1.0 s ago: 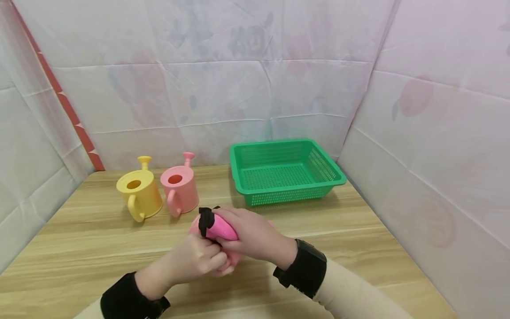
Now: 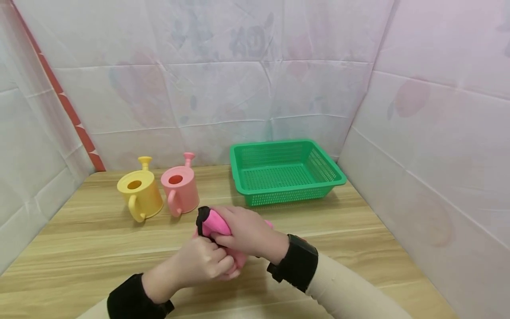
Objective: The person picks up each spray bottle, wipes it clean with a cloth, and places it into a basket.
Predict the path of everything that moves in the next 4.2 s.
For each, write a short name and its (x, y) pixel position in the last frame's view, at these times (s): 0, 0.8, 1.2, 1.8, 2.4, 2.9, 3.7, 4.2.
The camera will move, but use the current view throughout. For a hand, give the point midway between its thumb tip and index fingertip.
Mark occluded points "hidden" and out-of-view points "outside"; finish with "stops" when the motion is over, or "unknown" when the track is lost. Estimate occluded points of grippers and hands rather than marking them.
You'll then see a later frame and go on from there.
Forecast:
pink watering can: (225, 248) (216, 234) (205, 227) (209, 236) (216, 238) (225, 248) (226, 232) (232, 198)
pink cloth with black trim: (217, 224) (250, 222) (226, 223) (227, 227) (244, 222) (216, 223) (251, 213) (274, 200)
left hand: (237, 268) (227, 262) (226, 256) (227, 263) (229, 267) (239, 266) (237, 266) (235, 215)
right hand: (216, 232) (242, 218) (226, 226) (223, 226) (237, 221) (214, 228) (244, 210) (275, 181)

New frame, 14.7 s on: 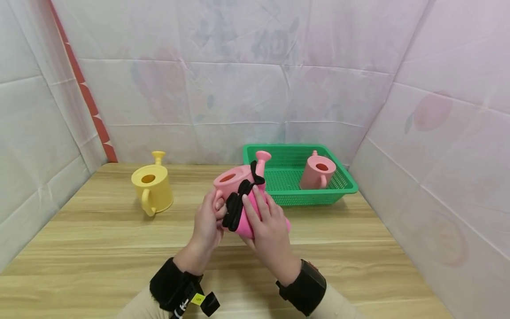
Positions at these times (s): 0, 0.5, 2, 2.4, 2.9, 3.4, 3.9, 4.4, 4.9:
pink watering can: (236, 193) (244, 214) (235, 200) (242, 213) (238, 204) (229, 190) (238, 207) (237, 208) (226, 187)
pink cloth with black trim: (247, 208) (248, 192) (244, 201) (245, 194) (243, 199) (243, 206) (244, 196) (242, 198) (241, 206)
left hand: (221, 199) (233, 211) (225, 201) (230, 211) (231, 200) (210, 197) (229, 208) (232, 202) (206, 194)
right hand: (246, 214) (247, 193) (247, 206) (247, 196) (245, 203) (246, 211) (248, 199) (245, 201) (245, 211)

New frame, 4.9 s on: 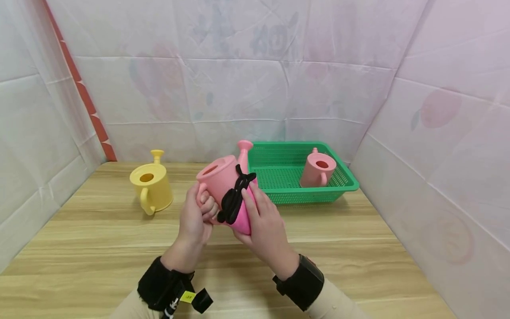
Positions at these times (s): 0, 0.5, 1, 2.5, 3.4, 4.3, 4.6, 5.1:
pink watering can: (224, 186) (232, 196) (238, 211) (236, 207) (226, 187) (241, 214) (239, 209) (230, 192)
pink cloth with black trim: (240, 205) (243, 201) (243, 193) (244, 192) (240, 204) (244, 190) (243, 194) (241, 200)
left hand: (204, 193) (221, 201) (229, 208) (227, 203) (208, 195) (230, 210) (229, 207) (216, 195)
right hand: (244, 210) (246, 206) (245, 198) (249, 197) (244, 210) (250, 193) (247, 198) (245, 205)

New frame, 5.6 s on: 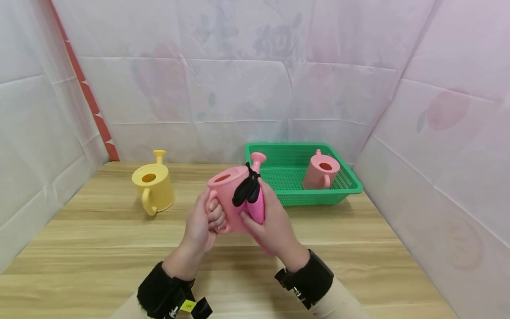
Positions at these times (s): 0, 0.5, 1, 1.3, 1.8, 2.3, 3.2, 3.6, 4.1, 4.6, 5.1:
pink watering can: (233, 198) (234, 201) (226, 190) (229, 192) (239, 200) (226, 189) (235, 201) (230, 196) (232, 201) (240, 211) (244, 212)
pink cloth with black trim: (253, 198) (248, 198) (249, 203) (263, 213) (275, 212) (262, 214) (274, 218) (269, 215) (264, 219) (276, 201) (275, 192)
left hand: (215, 200) (218, 200) (205, 196) (205, 197) (212, 202) (200, 196) (206, 204) (203, 203) (210, 207) (215, 214) (216, 213)
right hand: (254, 196) (251, 199) (250, 201) (265, 199) (275, 198) (262, 204) (275, 203) (270, 202) (263, 208) (280, 189) (280, 184)

